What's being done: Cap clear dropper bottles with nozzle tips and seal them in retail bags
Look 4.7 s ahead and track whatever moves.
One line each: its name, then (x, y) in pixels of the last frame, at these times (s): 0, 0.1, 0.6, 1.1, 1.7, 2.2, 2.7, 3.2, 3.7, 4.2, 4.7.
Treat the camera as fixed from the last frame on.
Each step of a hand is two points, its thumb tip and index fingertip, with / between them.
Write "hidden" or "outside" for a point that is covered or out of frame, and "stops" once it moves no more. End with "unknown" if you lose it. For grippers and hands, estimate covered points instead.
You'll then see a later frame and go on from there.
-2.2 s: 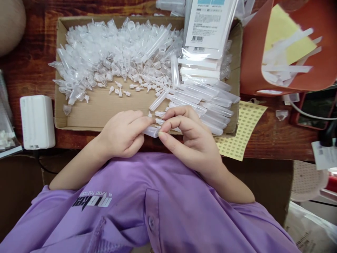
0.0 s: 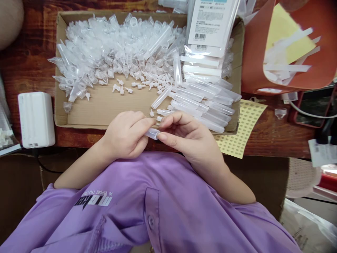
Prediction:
clear dropper bottle: (153, 133) (151, 132) (146, 133) (159, 143) (198, 123) (209, 114) (202, 105) (173, 133) (147, 139) (128, 147) (134, 143)
clear dropper bottle: hidden hidden hidden hidden hidden hidden hidden (156, 134) (137, 142) (120, 146) (126, 141)
left hand: (147, 130)/(155, 125) (145, 130)/(153, 126) (143, 131)/(150, 129) (151, 136)/(163, 119) (133, 60)/(138, 61) outside outside (173, 138)/(172, 139) (151, 157)/(154, 150) (130, 158)/(136, 149) (136, 152)/(141, 146)
right hand: (157, 136)/(163, 130) (157, 133)/(156, 127) (153, 130)/(148, 129) (147, 149)/(145, 137) (195, 129)/(188, 130) (206, 116)/(193, 118) (203, 107)/(198, 90) (174, 132)/(175, 109) (137, 152)/(147, 136) (132, 89)/(131, 86) (122, 115)/(121, 110)

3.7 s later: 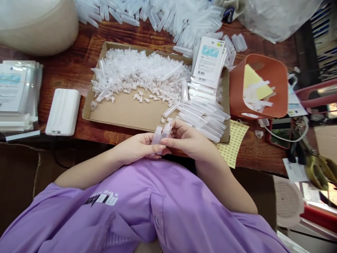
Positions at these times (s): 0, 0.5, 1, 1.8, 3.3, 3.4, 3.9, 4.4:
clear dropper bottle: (165, 135) (147, 141) (150, 140) (156, 142) (153, 144) (154, 144) (156, 144) (158, 146)
clear dropper bottle: (156, 137) (139, 140) (143, 138) (151, 141) (147, 140) (148, 140) (149, 141) (151, 144)
white nozzle tip: hidden hidden (146, 113) (155, 132) (152, 132) (153, 132) (154, 133) hidden
clear pointed cap: hidden hidden hidden hidden hidden hidden (155, 121) (158, 133)
left hand: (170, 148)/(169, 147) (151, 148)/(152, 145) (152, 147)/(156, 144) (160, 149)/(159, 146) (153, 149)/(160, 147) (154, 149)/(161, 148) (157, 151)/(162, 149) (161, 155)/(157, 156)
right hand: (160, 142)/(164, 134) (151, 98)/(150, 96) (145, 115)/(144, 112) (156, 129)/(156, 131) (132, 89)/(127, 94) (131, 90)/(128, 97) (152, 121)/(151, 117) (152, 136)/(160, 137)

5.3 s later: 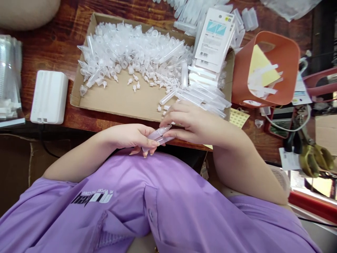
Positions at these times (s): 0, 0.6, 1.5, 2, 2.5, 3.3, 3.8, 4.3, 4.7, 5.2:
clear dropper bottle: (164, 140) (181, 145) (239, 95) (240, 114) (241, 112) (186, 119) (174, 120) (175, 125) (163, 125) hidden
clear dropper bottle: (156, 134) (173, 140) (228, 92) (226, 113) (227, 110) (175, 125) (163, 127) (167, 128) (154, 126) hidden
clear retail bag with printed card: (213, 38) (213, 38) (213, 38) (212, 37) (204, 36) (170, 33) (154, 56) (153, 81) (142, 90) (135, 91)
white adhesive liner strip: hidden hidden hidden hidden hidden (199, 111) (188, 112) (170, 125) (158, 133) (155, 142)
left hand: (164, 147)/(157, 150) (179, 150)/(167, 153) (251, 109)/(225, 114) (222, 38)/(192, 28) unknown
right hand: (162, 134)/(160, 129) (182, 139)/(182, 139) (228, 114)/(196, 128) (228, 120)/(201, 122) (231, 118)/(202, 121) (180, 136)/(163, 142) (169, 131)/(154, 141) (170, 126)/(159, 132) (172, 150)/(182, 89) (158, 124)/(158, 100)

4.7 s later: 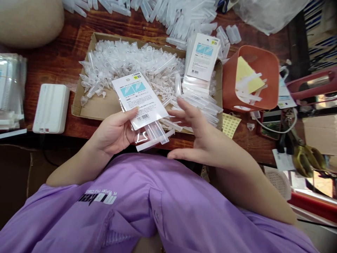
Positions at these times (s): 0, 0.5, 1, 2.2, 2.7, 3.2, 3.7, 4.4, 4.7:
clear retail bag with printed card: (140, 100) (132, 103) (128, 110) (139, 121) (139, 121) (138, 117) (147, 130) stops
white adhesive liner strip: (155, 140) (152, 149) (151, 148) (149, 157) (150, 157) (145, 158) (148, 164) (148, 164) (145, 164)
left hand: (140, 109)/(149, 103) (146, 120)/(151, 114) (147, 132)/(155, 122) (148, 130)/(150, 119) (149, 128)/(153, 119) (148, 130)/(151, 122) (149, 145)/(152, 131) (148, 145)/(154, 140) (154, 145)/(160, 138)
right hand: (168, 157)/(174, 100) (155, 132)/(154, 110) (156, 120)/(156, 107) (155, 138)/(158, 111) (155, 145)/(158, 119) (154, 142)/(157, 120) (151, 154)/(155, 126) (151, 154)/(155, 128) (148, 162)/(147, 161)

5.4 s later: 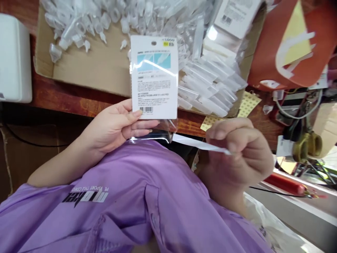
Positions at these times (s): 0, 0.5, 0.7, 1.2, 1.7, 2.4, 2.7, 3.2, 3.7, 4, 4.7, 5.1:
clear retail bag with printed card: (154, 78) (153, 92) (154, 93) (159, 93) (157, 94) (157, 95) (158, 96) (160, 94) (157, 95) (158, 96) (153, 95) (152, 95)
white adhesive liner strip: (201, 145) (331, 53) (294, 50) (297, 47) (314, 26) (302, 37) (296, 42) hidden hidden hidden hidden hidden
left hand: (146, 112)/(152, 102) (145, 125)/(151, 111) (147, 123)/(152, 112) (152, 119)/(158, 112) (149, 119)/(154, 113) (150, 120)/(152, 111) (151, 121)/(154, 110) (155, 123)/(161, 113) (154, 124)/(160, 114) (153, 127)/(162, 117) (149, 130)/(156, 127) (145, 132)/(153, 129)
right hand: (223, 145)/(217, 149) (333, 47)/(314, 60) (291, 54)/(284, 51) (294, 40)/(304, 38) (308, 20)/(327, 8) (291, 43)/(321, 16) outside (152, 148)/(148, 144) (151, 147)/(146, 149) (151, 146)/(146, 147) (141, 122)/(145, 123) (144, 122)/(145, 121)

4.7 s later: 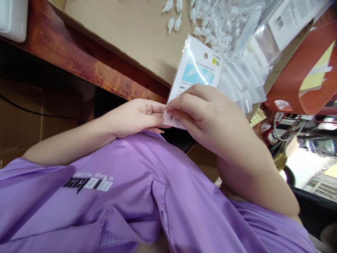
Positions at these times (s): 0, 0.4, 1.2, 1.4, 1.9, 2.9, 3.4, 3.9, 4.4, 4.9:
clear retail bag with printed card: (196, 79) (193, 80) (194, 78) (194, 78) (196, 77) (199, 83) (192, 85) (185, 93) (193, 93) (204, 90)
left hand: (175, 120)/(182, 118) (169, 122)/(180, 120) (166, 120)/(181, 118) (165, 121)/(180, 119) (169, 117)/(179, 118) (175, 111)/(174, 111) (177, 125)/(174, 118) (177, 125)/(173, 123) (181, 117)/(184, 111) (180, 128)/(188, 117)
right hand: (172, 109)/(168, 111) (170, 109)/(168, 109) (173, 109)/(172, 97) (172, 110)/(171, 96) (170, 109)/(171, 94) unknown

